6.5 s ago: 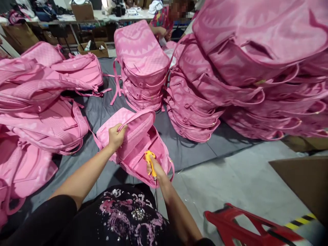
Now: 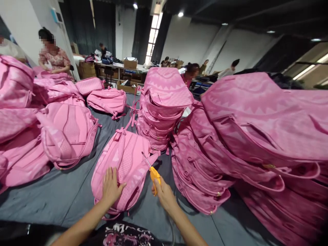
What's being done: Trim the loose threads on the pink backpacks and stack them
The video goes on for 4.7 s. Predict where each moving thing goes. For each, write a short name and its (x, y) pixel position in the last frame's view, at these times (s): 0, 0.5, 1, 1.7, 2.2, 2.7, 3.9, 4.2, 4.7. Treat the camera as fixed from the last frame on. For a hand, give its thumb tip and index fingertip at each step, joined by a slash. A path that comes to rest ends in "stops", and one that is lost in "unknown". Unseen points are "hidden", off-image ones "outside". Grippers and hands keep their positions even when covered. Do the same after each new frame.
yellow thread trimming tool: (155, 176) (132, 153) (128, 152) (159, 171) (163, 171) (144, 221) (138, 212) (137, 215) (119, 243)
pink patterned backpack: (123, 171) (121, 174) (117, 172) (118, 173) (118, 171) (119, 169) (118, 163) stops
left hand: (122, 181)/(114, 167) (94, 180)/(104, 188) (103, 177)/(99, 170) (118, 178)/(121, 178) (135, 189)/(130, 176) (96, 174)/(97, 176) (100, 166)/(111, 171) (100, 166)/(113, 173) (104, 166)/(115, 172)
right hand: (156, 178)/(152, 182) (130, 157)/(135, 161) (125, 164)/(129, 164) (158, 169)/(163, 176) (161, 171)/(163, 171) (144, 230)/(149, 231) (135, 219)/(138, 223) (135, 224)/(138, 226) outside

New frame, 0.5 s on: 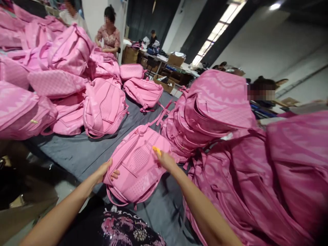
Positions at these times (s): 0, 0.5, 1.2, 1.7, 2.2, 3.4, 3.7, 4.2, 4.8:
yellow thread trimming tool: (157, 151) (153, 148) (181, 182) (185, 184) (144, 216) (141, 206) (140, 208) (118, 220) (119, 212)
pink patterned backpack: (137, 164) (134, 160) (135, 163) (135, 161) (137, 159) (137, 153) stops
left hand: (114, 157)/(119, 168) (122, 159)/(119, 152) (134, 167)/(136, 167) (145, 184)/(144, 171) (116, 153)/(116, 155) (120, 148)/(129, 157) (121, 148)/(130, 160) (124, 150)/(132, 159) (119, 188)/(133, 182)
right hand: (153, 153)/(157, 159) (147, 158)/(149, 159) (181, 180)/(182, 189) (183, 184)/(183, 184) (143, 223)/(146, 227) (137, 210)/(138, 214) (137, 214)/(137, 217) (114, 228)/(116, 232) (117, 217)/(117, 219)

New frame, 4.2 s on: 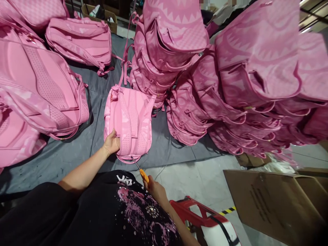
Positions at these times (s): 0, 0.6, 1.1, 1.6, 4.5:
yellow thread trimming tool: (144, 176) (141, 172) (146, 169) (151, 176) hidden
pink patterned backpack: (129, 123) (128, 123) (133, 121) (139, 128) (137, 135)
left hand: (114, 130)/(127, 132) (131, 160)/(139, 148) (141, 139)/(146, 126) (137, 163)/(133, 164) (146, 127)/(138, 132)
right hand: (145, 183)/(147, 183) (143, 176)/(143, 176) (146, 172)/(144, 171) (151, 178)/(149, 178) unknown

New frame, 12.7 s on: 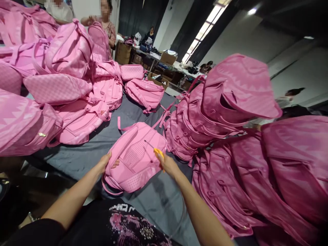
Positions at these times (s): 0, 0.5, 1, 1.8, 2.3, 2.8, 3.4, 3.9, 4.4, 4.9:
yellow thread trimming tool: (159, 154) (149, 145) (147, 143) (167, 161) (181, 177) (183, 185) (144, 202) (142, 194) (145, 200) (147, 208)
pink patterned backpack: (134, 157) (135, 156) (135, 156) (135, 156) (135, 155) (136, 155) (138, 156) (139, 154) (141, 162) (145, 157)
right hand: (158, 153)/(158, 155) (147, 147)/(150, 151) (142, 149)/(146, 152) (166, 158)/(170, 162) (177, 183)/(178, 187) (179, 192)/(181, 195) (143, 205)/(147, 208) (140, 198)/(143, 201) unknown

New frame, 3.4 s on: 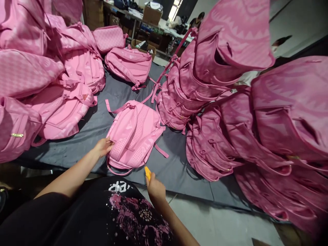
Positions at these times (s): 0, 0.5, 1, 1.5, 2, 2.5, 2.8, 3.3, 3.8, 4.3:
yellow thread trimming tool: (148, 174) (145, 167) (148, 172) (151, 177) (139, 193) (143, 191) (147, 190) (168, 184) (171, 200) (184, 203)
pink patterned backpack: (134, 135) (135, 134) (138, 140) (141, 135) (146, 135) (148, 138) (147, 136) (169, 135) (166, 140) (175, 146)
left hand: (111, 138)/(114, 138) (114, 133)/(123, 138) (118, 140)/(124, 142) (117, 132)/(127, 138) (127, 136)/(139, 145) (131, 158)/(130, 161) (145, 172)/(154, 164) (180, 152)/(184, 135) (162, 193)/(159, 194) (205, 154)/(203, 154)
right hand: (146, 176)/(150, 178) (143, 171)/(146, 173) unknown

